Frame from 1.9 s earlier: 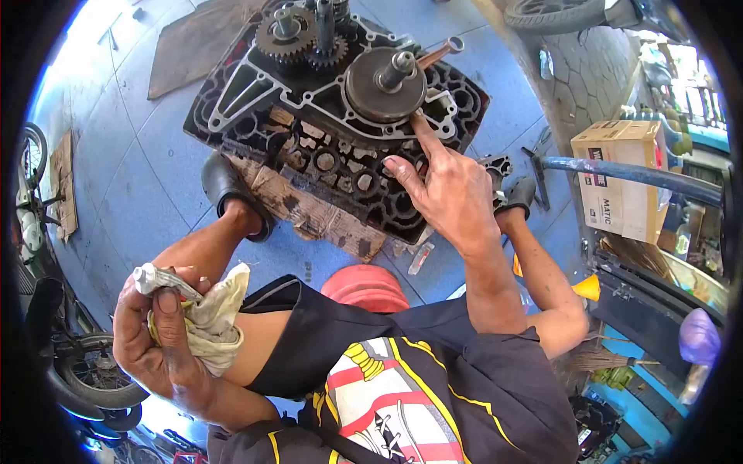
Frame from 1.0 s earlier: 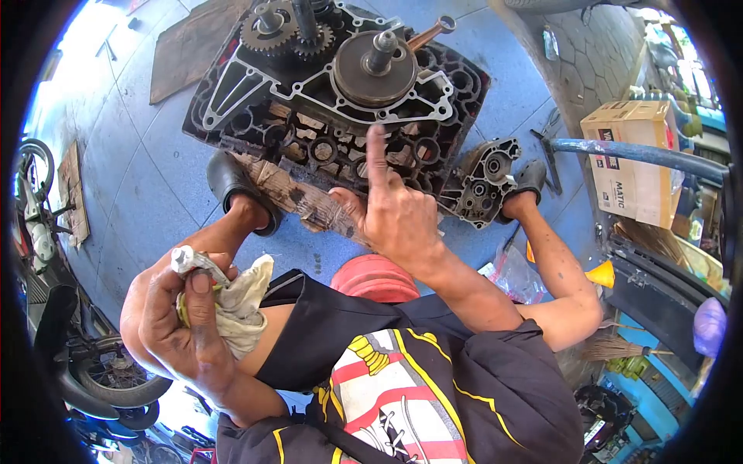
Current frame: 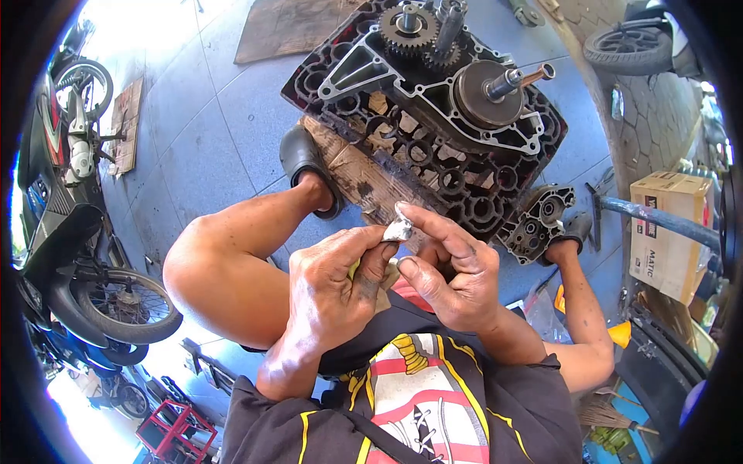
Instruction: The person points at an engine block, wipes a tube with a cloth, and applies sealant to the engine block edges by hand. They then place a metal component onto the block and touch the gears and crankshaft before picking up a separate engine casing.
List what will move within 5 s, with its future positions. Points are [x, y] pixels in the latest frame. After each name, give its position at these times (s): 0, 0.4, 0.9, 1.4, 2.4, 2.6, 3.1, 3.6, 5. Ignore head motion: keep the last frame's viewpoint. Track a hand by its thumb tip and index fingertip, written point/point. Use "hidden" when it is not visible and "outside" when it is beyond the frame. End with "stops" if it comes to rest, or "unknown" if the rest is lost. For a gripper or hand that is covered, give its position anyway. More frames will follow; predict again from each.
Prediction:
silver sealant tube: [396, 232] [389, 231] [391, 231] [370, 221] [353, 229] [355, 231] [333, 232] [345, 240] [287, 229]
stained off-white cloth: [384, 290] [380, 288] [385, 286] [377, 273] [357, 284] [357, 289] [341, 292] [350, 294] [313, 272]
left hand: [392, 248]/[392, 235] [384, 249]/[383, 239] [377, 246]/[382, 238] [372, 232]/[368, 229] [355, 247]/[348, 239] [354, 247]/[347, 233] [335, 253]/[327, 234] [338, 260]/[340, 247] [287, 238]/[287, 224]
right hand: [404, 265]/[403, 202] [399, 266]/[399, 207] [405, 259]/[401, 207] [481, 176]/[505, 135] [451, 184]/[488, 144] [442, 188]/[479, 143] [424, 185]/[466, 138] [362, 268]/[361, 210] [418, 181]/[485, 142]

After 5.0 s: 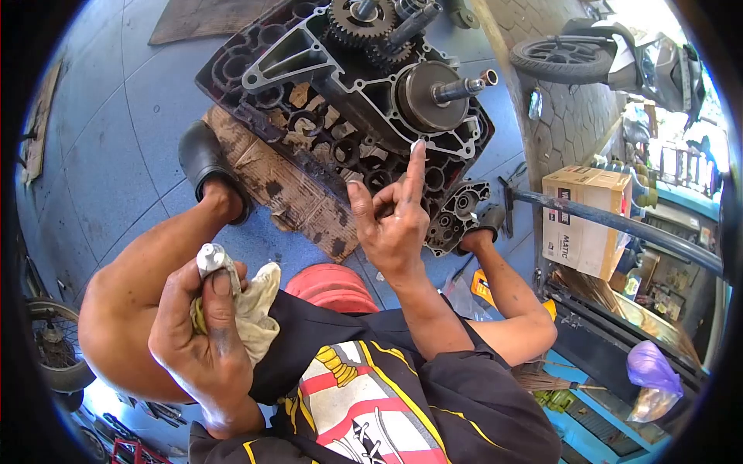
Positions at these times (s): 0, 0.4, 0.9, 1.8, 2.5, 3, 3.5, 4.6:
silver sealant tube: [214, 261] [212, 268] [197, 266] [199, 269] [265, 264] [296, 269] [230, 251] [194, 269]
stained off-white cloth: [253, 311] [248, 307] [232, 306] [237, 323] [280, 328] [301, 329] [268, 323] [219, 308]
left hand: [216, 274]/[212, 254] [213, 274]/[213, 266] [200, 272]/[202, 263] [203, 277]/[204, 264] [265, 284]/[259, 269] [292, 291]/[283, 275] [236, 270]/[235, 261] [194, 281]/[191, 273]
right hand: [351, 188]/[426, 146] [327, 170]/[419, 139] [288, 142]/[385, 108] [284, 145]/[368, 98] [282, 293]/[274, 232] [300, 288]/[293, 233] [326, 231]/[348, 151] [306, 128]/[379, 89]

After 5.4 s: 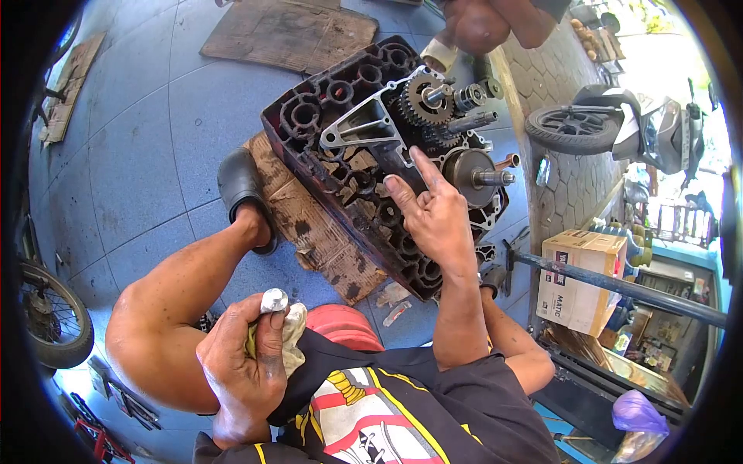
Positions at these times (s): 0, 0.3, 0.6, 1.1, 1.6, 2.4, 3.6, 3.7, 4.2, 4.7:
silver sealant tube: [274, 303] [274, 301] [275, 300] [284, 302] [287, 300] [341, 296] [383, 299] [370, 298] [331, 300] [321, 301]
stained off-white cloth: [291, 339] [292, 338] [293, 338] [301, 338] [305, 338] [349, 344] [381, 349] [371, 346] [337, 340] [329, 341]
right hand: [387, 181]/[420, 159] [381, 194]/[423, 158] [385, 197]/[431, 160] [403, 215]/[447, 178] [408, 241]/[448, 184] [410, 290]/[438, 234] [425, 306]/[434, 273] [436, 275]/[451, 237] [419, 246]/[456, 199] [427, 252]/[449, 195]

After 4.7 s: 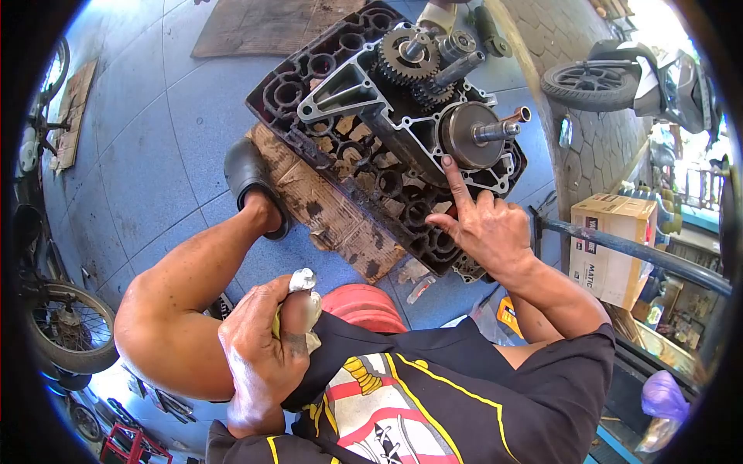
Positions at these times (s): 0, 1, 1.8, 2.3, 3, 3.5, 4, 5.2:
silver sealant tube: [302, 282] [313, 278] [375, 293] [378, 296] [324, 276] [327, 280] [326, 277] [336, 279]
stained off-white cloth: [311, 325] [322, 322] [363, 335] [366, 341] [339, 325] [337, 325] [334, 324] [343, 329]
left hand: [300, 298]/[294, 286] [310, 294]/[304, 284] [365, 304]/[365, 295] [369, 311]/[370, 302] [326, 290]/[320, 283] [327, 297]/[320, 286] [325, 296]/[319, 285] [334, 301]/[332, 288]
right hand: [432, 222]/[448, 156] [458, 223]/[480, 179] [396, 310]/[400, 263] [394, 314]/[390, 278] [461, 211]/[472, 177] [452, 206]/[461, 170] [449, 216]/[467, 179] [365, 319]/[353, 283]

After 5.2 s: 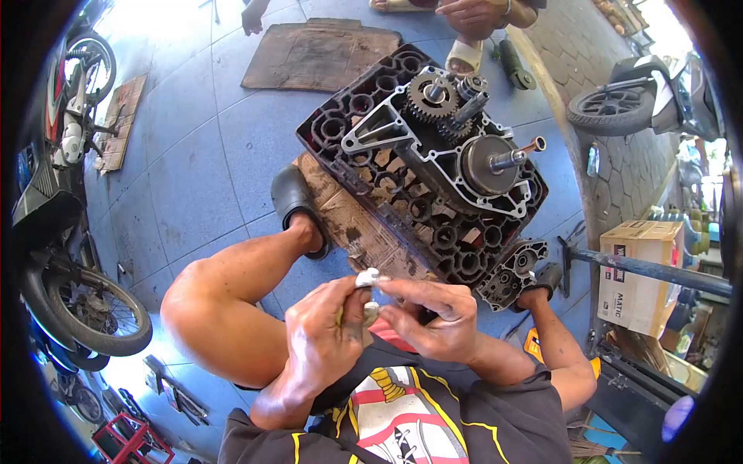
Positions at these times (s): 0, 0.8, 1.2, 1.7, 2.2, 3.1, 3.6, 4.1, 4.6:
silver sealant tube: [367, 278] [268, 262] [262, 265] [259, 265] [260, 268] [262, 273] [265, 269] [285, 256] [307, 234]
stained off-white cloth: [368, 321] [295, 292] [286, 293] [283, 296] [283, 298] [284, 301] [287, 302] [306, 304] [331, 302]
left hand: [363, 297]/[362, 286] [271, 267]/[272, 261] [265, 271]/[266, 264] [262, 271]/[265, 266] unknown
right hand: [388, 313]/[380, 279] [391, 175]/[421, 135] [395, 174]/[417, 141] [399, 180]/[416, 146] [402, 182]/[417, 150] [368, 169]/[424, 136] [374, 173]/[426, 139] [330, 255]/[356, 192] [522, 260]/[549, 245]

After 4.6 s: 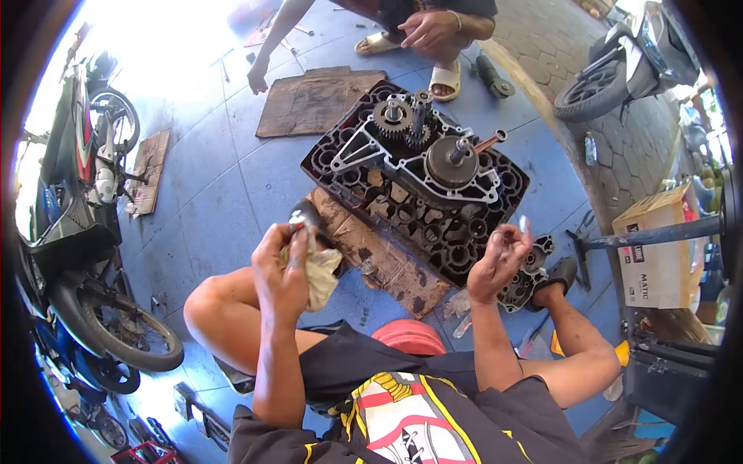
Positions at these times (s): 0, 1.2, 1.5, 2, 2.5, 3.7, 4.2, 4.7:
silver sealant tube: [300, 223] [394, 261] [376, 255] [144, 242] [144, 274] [144, 284] [145, 297] [145, 281]
stained off-white cloth: [320, 276] [393, 295] [379, 298] [186, 271] [184, 293] [185, 303] [192, 318] [187, 302]
left hand: [302, 231]/[306, 232] [383, 270]/[385, 261] [373, 271]/[372, 262] [140, 248]/[140, 234] [142, 283]/[142, 260] [145, 288]/[146, 266] [141, 312]/[140, 291] [144, 288]/[144, 267]
right hand: [494, 235]/[521, 218] [400, 275]/[399, 244] [391, 278]/[386, 252] [355, 174]/[367, 143] [355, 155]/[363, 127] [357, 152]/[368, 132] [351, 157]/[359, 137] [340, 168]/[345, 145]

